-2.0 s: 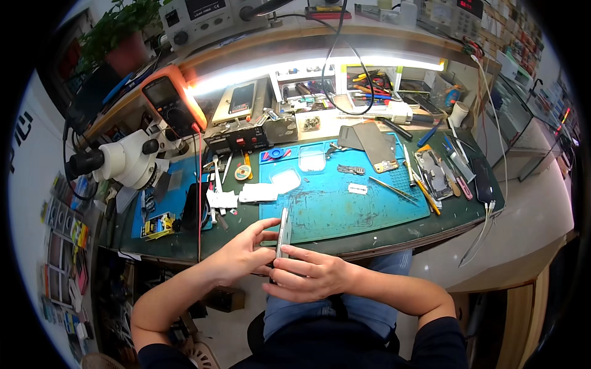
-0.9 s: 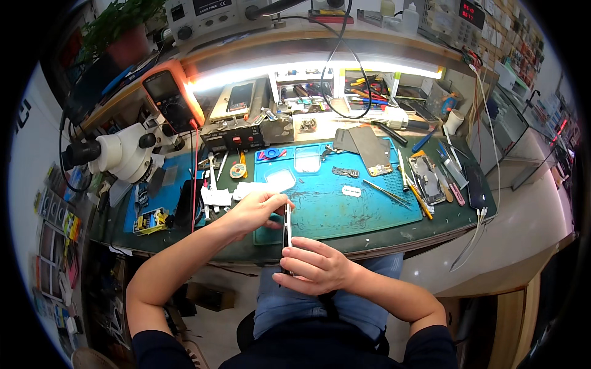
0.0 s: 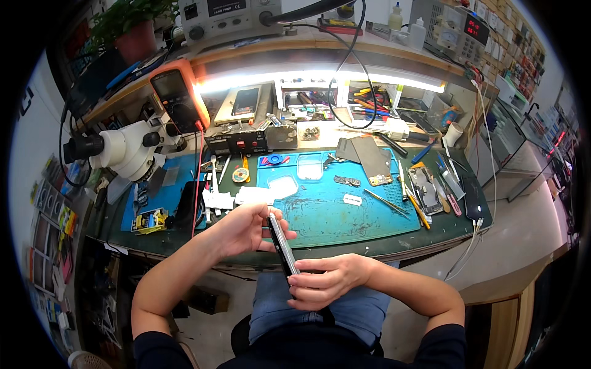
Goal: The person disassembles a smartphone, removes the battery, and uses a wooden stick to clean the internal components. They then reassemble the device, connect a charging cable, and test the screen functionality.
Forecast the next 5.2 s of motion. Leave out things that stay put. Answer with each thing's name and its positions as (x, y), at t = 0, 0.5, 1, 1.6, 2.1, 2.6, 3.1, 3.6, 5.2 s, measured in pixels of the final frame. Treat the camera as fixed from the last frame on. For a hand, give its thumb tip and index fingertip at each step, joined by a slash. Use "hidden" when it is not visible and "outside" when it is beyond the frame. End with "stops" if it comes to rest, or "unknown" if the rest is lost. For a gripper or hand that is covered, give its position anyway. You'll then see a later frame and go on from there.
black smartphone: (283, 247) (317, 205) (297, 212) (291, 216) (290, 218) (298, 226) (295, 226) (296, 224) (290, 230)
left hand: (270, 212)/(279, 216) (273, 189)/(288, 192) (299, 227)/(295, 195) (295, 232)/(286, 197) (294, 234)/(283, 197) (293, 244)/(283, 202) (297, 247)/(286, 200) (290, 242)/(278, 189) (257, 248)/(265, 195)
right hand: (302, 281)/(289, 299) (322, 233)/(355, 195) (323, 233)/(328, 201) (319, 237)/(323, 208) (317, 238)/(320, 211) (313, 254)/(310, 216) (315, 256)/(308, 222) (315, 254)/(305, 216) (310, 254)/(306, 211)

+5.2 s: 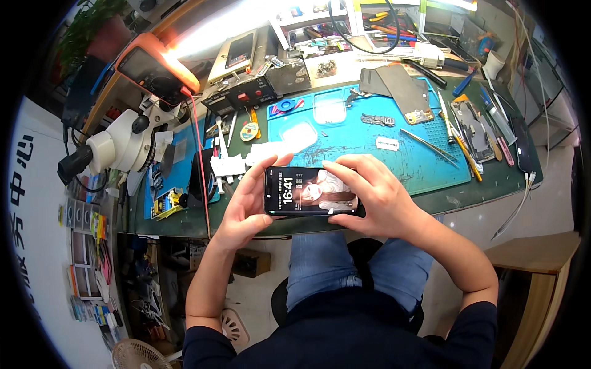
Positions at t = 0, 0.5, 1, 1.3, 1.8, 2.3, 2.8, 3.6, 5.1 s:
black smartphone: (311, 192) (310, 195) (312, 191) (330, 183) (332, 182) (333, 183) (332, 183) (338, 173) (341, 170)
dark precision screwdriver with copper rings: hidden hidden hidden hidden hidden (453, 137) (453, 137) (449, 135) (421, 154)
left hand: (273, 219)/(276, 152) (285, 227)/(276, 161) (287, 222)/(277, 156) (309, 208)/(299, 147) (309, 216)/(280, 151) (289, 172)/(293, 145) (303, 221)/(282, 143) (308, 216)/(290, 131) (302, 157)/(313, 130)
right hand: (339, 216)/(328, 165) (342, 219)/(329, 167) (342, 214)/(332, 173) (361, 171)/(360, 158) (360, 160)/(355, 138) (445, 154)/(445, 148) (472, 161)/(475, 155) (456, 137)/(458, 133) (418, 146)/(421, 101)

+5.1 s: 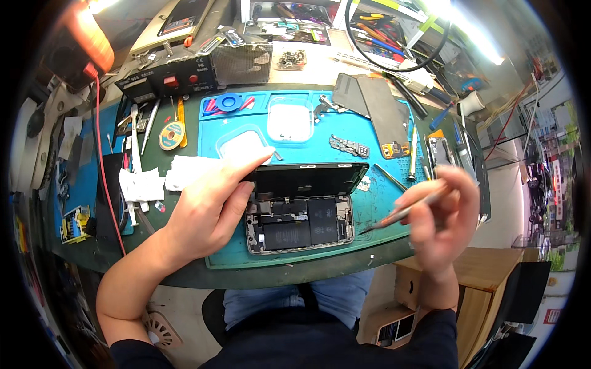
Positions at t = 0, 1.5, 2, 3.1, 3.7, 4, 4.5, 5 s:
dark precision screwdriver with copper rings: (406, 211) (321, 215) (326, 210) (346, 220) (355, 211) (349, 208) (344, 204) (431, 126)
left hand: (245, 187)/(268, 153) (245, 189)/(265, 146) (246, 187)/(273, 157) (275, 226)/(275, 215) (230, 150)/(229, 139) (235, 154)/(239, 143) (261, 212)/(267, 169) (251, 192)/(277, 169)
right hand: (408, 205)/(433, 157) (327, 233)/(321, 202) (331, 216)/(317, 179) (344, 219)/(339, 202) (339, 190)/(332, 179) (339, 191)/(330, 182) (334, 191)/(331, 175) (427, 130)/(434, 119)

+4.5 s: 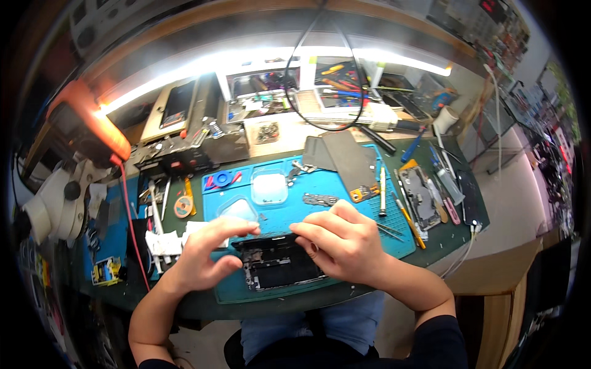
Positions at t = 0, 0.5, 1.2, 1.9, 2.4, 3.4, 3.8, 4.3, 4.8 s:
dark precision screwdriver with copper rings: (315, 247) (403, 159) hidden hidden (396, 172) stops
tan-handled precision screwdriver: hidden hidden hidden (277, 91) (353, 194) (285, 254) (287, 251) stops
left hand: (249, 259)/(252, 228) (247, 245)/(261, 227) (252, 256)/(265, 233) (251, 255)/(262, 231) (237, 247)/(249, 224) (244, 246)/(256, 216) (244, 249)/(257, 217) (242, 241)/(258, 216) (246, 249)/(263, 240)
right hand: (307, 238)/(298, 227) (402, 163)/(407, 150) (265, 89)/(271, 84) (287, 98)/(290, 96) (360, 209)/(364, 202) (286, 257)/(272, 233) (286, 257)/(272, 233) (286, 259)/(260, 230) (286, 260)/(264, 227)

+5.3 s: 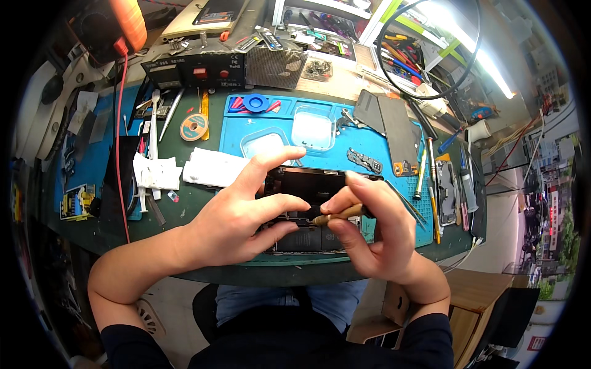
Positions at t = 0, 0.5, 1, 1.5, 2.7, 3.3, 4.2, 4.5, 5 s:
black smartphone: (309, 217) (309, 218) (309, 219) (304, 231) (306, 219) stops
tan-handled precision screwdriver: (340, 215) (336, 215) (325, 217) (298, 221) (320, 219) (338, 210) (344, 207) (320, 212) (317, 214)
left hand: (291, 227)/(305, 210) (287, 220)/(299, 211) (288, 221)/(298, 212) (289, 217)/(292, 204) (286, 222)/(290, 212) (286, 216)/(286, 204) (276, 215)/(286, 204) (278, 215)/(291, 208) (279, 214)/(291, 207)
right hand: (330, 221)/(335, 176) (327, 221)/(332, 181) (319, 222)/(319, 187) (301, 237)/(295, 198) (319, 225)/(307, 184) (325, 217)/(338, 169) (330, 211)/(359, 165) (315, 215)/(321, 168) (314, 217)/(311, 180)

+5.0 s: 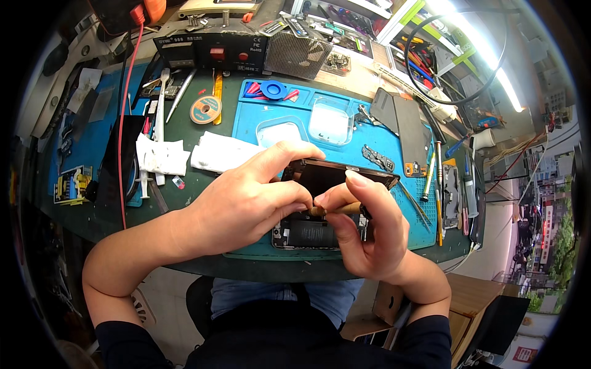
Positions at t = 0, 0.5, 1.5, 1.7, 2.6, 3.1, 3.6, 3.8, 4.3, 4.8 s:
black smartphone: (319, 214) (315, 216) (317, 214) (318, 214) (320, 215) (318, 217) (307, 227) (300, 229) (339, 185) (346, 183)
tan-handled precision screwdriver: (336, 209) (318, 215) (329, 210) (329, 212) (365, 204) (330, 209) (314, 203) hidden hidden hidden
left hand: (292, 208)/(305, 200) (290, 204)/(308, 196) (295, 210)/(293, 200) (294, 211)/(292, 199) (293, 211)/(295, 201) (286, 198)/(293, 188) (277, 196)/(286, 187) (277, 198)/(287, 183) (276, 201)/(277, 189) (278, 204)/(276, 188)
right hand: (329, 213)/(336, 174) (318, 221)/(316, 195) (331, 217)/(324, 174) (325, 221)/(325, 176) (346, 212)/(388, 157) (315, 214)/(334, 166) (313, 210)/(330, 169) (309, 216)/(323, 170) (298, 232)/(294, 206) (301, 238)/(301, 203)

